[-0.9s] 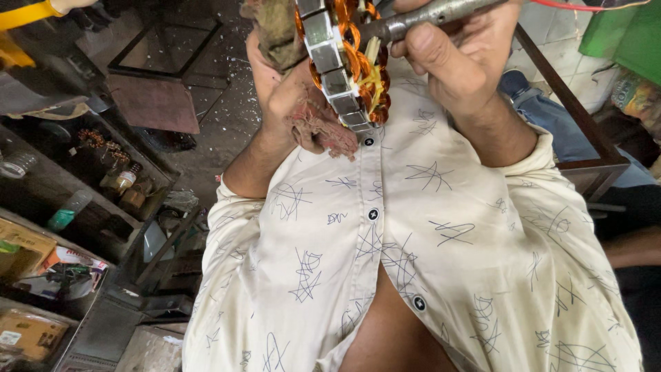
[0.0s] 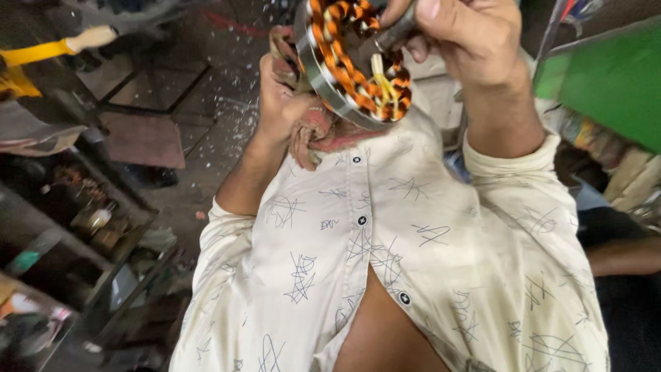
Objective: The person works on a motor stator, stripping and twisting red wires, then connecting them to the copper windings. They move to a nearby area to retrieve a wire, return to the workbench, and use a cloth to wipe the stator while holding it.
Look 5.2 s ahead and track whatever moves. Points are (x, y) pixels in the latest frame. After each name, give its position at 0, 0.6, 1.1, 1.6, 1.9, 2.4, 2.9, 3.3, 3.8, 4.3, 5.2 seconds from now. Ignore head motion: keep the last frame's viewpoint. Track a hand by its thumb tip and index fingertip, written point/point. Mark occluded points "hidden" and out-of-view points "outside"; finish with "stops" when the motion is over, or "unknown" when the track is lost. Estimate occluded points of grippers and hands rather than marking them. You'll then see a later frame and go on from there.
copper-wound motor stator with shaft: (356, 60) (372, 30) outside outside outside outside outside (375, 65) (372, 80) (369, 95) (376, 100)
dirty brown and red cloth: (308, 109) (320, 5) outside outside outside outside outside (457, 8) (450, 47) (446, 63) (448, 75)
left hand: (322, 91)/(306, 45) outside outside outside outside outside outside (283, 135)/(276, 102) (262, 142)/(258, 88) (270, 163)/(257, 95) (298, 131)/(280, 105)
right hand: (428, 4)/(402, 19) (438, 43)/(420, 25) outside outside outside outside (394, 8)/outside (419, 105)/(406, 10) (395, 103)/(406, 45) (387, 115)/(402, 66) (409, 90)/(413, 65)

